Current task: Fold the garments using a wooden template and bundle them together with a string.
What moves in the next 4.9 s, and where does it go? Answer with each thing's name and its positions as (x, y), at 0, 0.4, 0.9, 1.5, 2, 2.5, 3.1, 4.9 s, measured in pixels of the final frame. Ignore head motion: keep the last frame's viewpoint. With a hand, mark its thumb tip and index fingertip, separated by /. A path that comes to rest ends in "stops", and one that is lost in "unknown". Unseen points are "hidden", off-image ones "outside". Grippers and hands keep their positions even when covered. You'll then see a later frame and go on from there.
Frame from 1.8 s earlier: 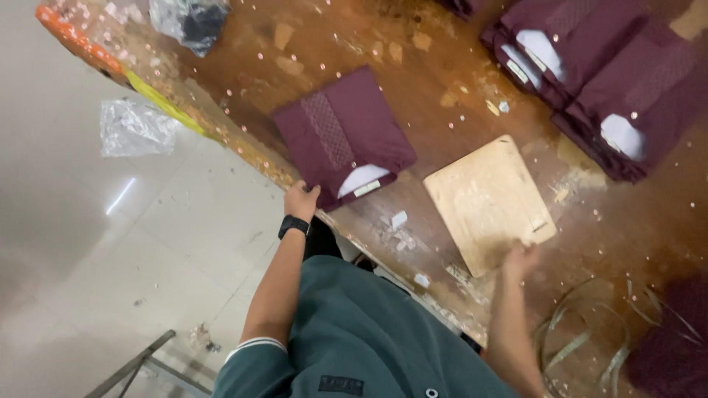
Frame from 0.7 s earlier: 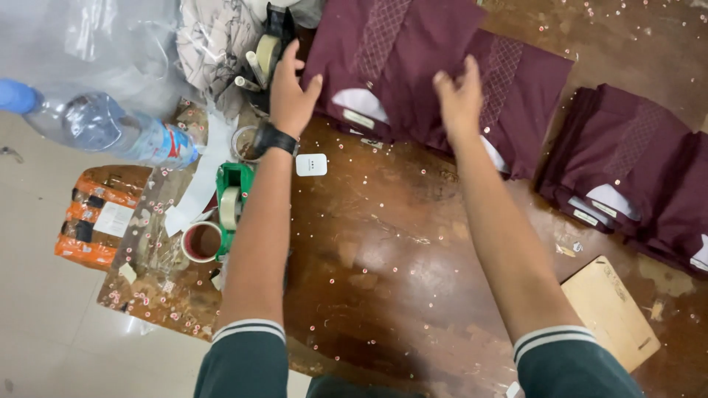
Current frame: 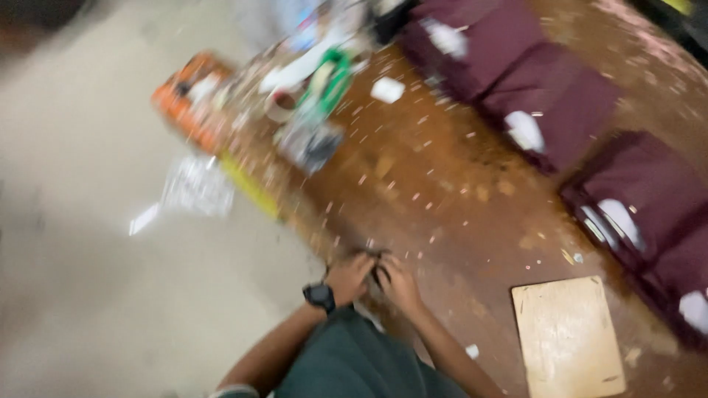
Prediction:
wooden folding board: (568, 341) (568, 341) (568, 341) (568, 341) (568, 341) (568, 341) hidden outside
maroon shirt: hidden outside outside outside (258, 285) (402, 388) (552, 347) (504, 300)
left hand: (367, 283)/(375, 260) (282, 301)/(278, 281) outside outside (89, 347)/(101, 345) (391, 362)/(393, 364) (440, 228)/(435, 225) (466, 205)/(471, 189)
right hand: (378, 271)/(378, 261) (303, 298)/(297, 290) (128, 332)/(129, 324) (69, 277)/(76, 255) (382, 356)/(386, 344) outside (681, 281)/outside outside

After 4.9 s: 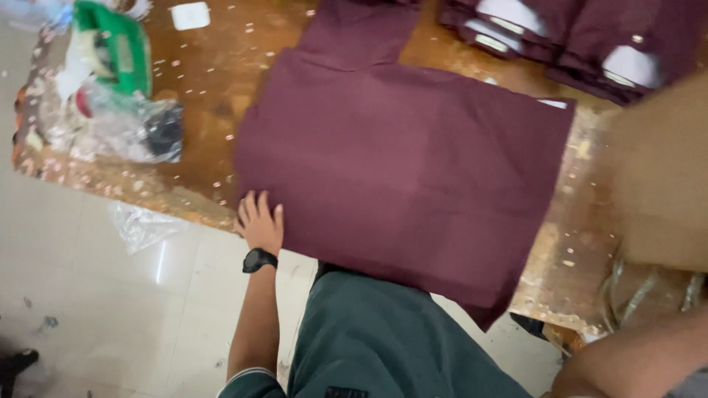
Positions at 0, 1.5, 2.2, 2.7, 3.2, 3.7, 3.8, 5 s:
wooden folding board: (662, 177) (243, 142) stops
maroon shirt: (404, 171) (404, 171) (419, 165) (416, 159) (411, 138) (393, 174) stops
left hand: (280, 207)/(265, 193) (263, 283)/(259, 270) (280, 152)/(271, 140) (334, 152)/(328, 153) (327, 28)/(316, 30) (269, 155)/(265, 150) (289, 143)/(283, 132) (512, 265)/(517, 259)
right hand: (670, 221)/(681, 218) (464, 315)/(444, 296) (486, 237)/(492, 235) (524, 220)/(531, 224) (522, 119)/(529, 109) (515, 240)/(527, 222) (501, 232)/(518, 214) (544, 179)/(551, 172)

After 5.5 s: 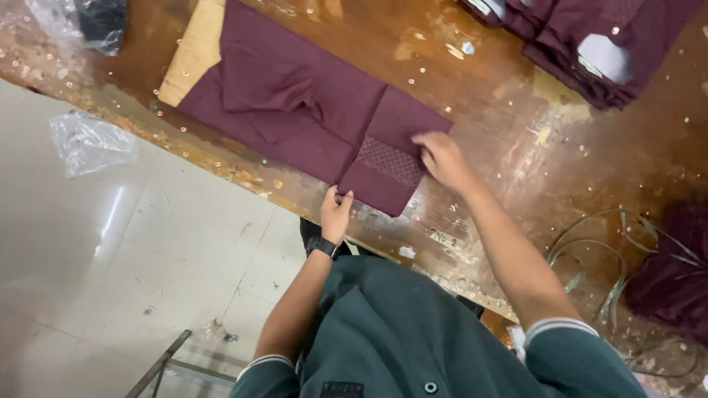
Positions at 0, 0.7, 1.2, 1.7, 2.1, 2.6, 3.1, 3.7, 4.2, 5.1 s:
wooden folding board: (194, 53) (194, 53) (187, 44) (284, 127) (318, 153) (422, 201) (418, 114) stops
maroon shirt: (315, 111) (237, 72) (242, 75) (239, 77) (261, 97) (270, 96) (270, 99) outside outside outside
left hand: (350, 192)/(341, 186) (224, 104)/(238, 114) (183, 104)/(183, 114) (212, 161)/(211, 148) (247, 178)/(249, 170) (254, 167)/(236, 159) (243, 154)/(237, 157) outside outside (193, 334)/(176, 325)
right hand: (423, 150)/(410, 140) (218, 61)/(234, 60) (241, 15)/outside (317, 53)/(298, 42) (327, 155)/(327, 156) (472, 214)/(473, 217) (333, 90)/(348, 77) outside outside (197, 303)/(189, 295)

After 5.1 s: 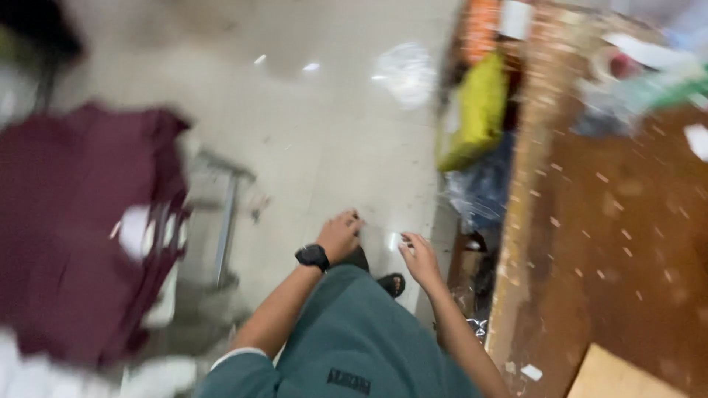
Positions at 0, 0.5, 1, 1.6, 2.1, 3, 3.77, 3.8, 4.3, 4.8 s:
wooden folding board: (625, 378) (625, 378) (625, 378) (625, 378) (625, 378) (625, 378) (625, 378) (625, 378) outside (612, 346)
maroon shirt: (83, 227) (83, 227) (62, 224) (334, 185) (457, 321) (617, 284) (607, 321) stops
left hand: (358, 239)/(362, 222) (148, 287)/(131, 272) (109, 295)/(110, 289) (271, 169)/(278, 165) (488, 235)/(501, 243) (602, 179)/(621, 173) (658, 269)/(676, 259) (650, 285)/(667, 278) (624, 360)/(640, 361) (616, 216)/(625, 213)
right hand: (403, 244)/(404, 233) (232, 216)/(228, 209) (165, 144)/(181, 123) (418, 293)/(423, 280) outside (623, 300)/(654, 313) outside outside outside unknown

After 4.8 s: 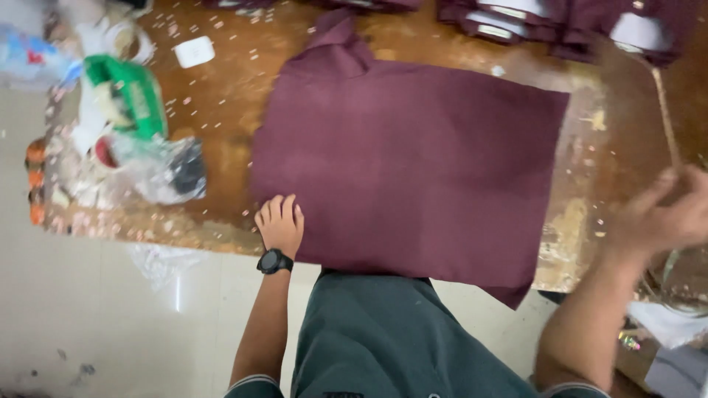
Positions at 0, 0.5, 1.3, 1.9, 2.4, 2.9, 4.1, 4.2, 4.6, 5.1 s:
wooden folding board: (440, 159) (309, 172) (260, 163) stops
maroon shirt: (404, 171) (404, 171) (413, 169) (422, 186) (428, 149) (420, 140) (416, 179) (416, 179) (397, 178) (385, 182)
left hand: (301, 206)/(296, 194) (233, 201)/(228, 187) (301, 259)/(286, 246) (287, 283)/(255, 262) (301, 164)/(301, 147) (317, 53)/(299, 27) (380, 192)/(375, 172) (398, 187)/(386, 166) (531, 254)/(529, 244) (442, 240)/(436, 241)

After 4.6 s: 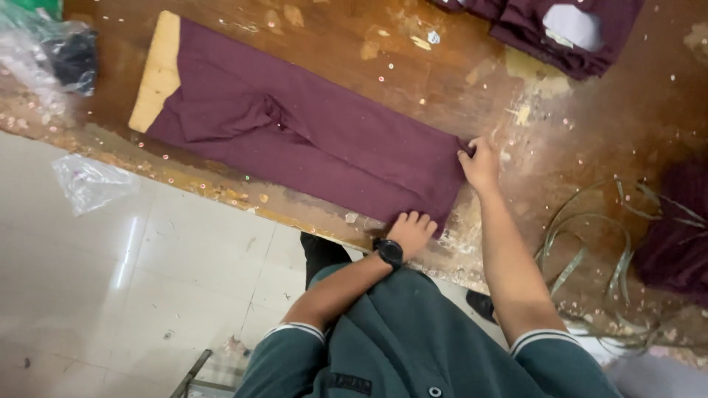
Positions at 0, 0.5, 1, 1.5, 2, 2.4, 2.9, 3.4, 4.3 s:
wooden folding board: (157, 73) (157, 73) (157, 73) (157, 73) (121, 53) (241, 158) (278, 166) (414, 183) (328, 65)
maroon shirt: (310, 130) (287, 126) (266, 123) (212, 101) (192, 96) (208, 106) (228, 114) (233, 115) (169, 33)
left hand: (426, 237)/(427, 226) (339, 202)/(336, 205) (341, 207)/(332, 186) (156, 134)/(164, 139) (111, 116)/(116, 127) (205, 192)/(201, 179) (214, 188)/(212, 186) (220, 185)/(211, 184) (83, 30)/(96, 19)
right hand: (460, 153)/(471, 145) (402, 163)/(384, 153) (360, 162)/(355, 158) (133, 72)/(135, 67) (192, 32)/(204, 22) (278, 83)/(252, 78) (298, 160)/(300, 164) (477, 187)/(479, 187) (201, 34)/(213, 23)

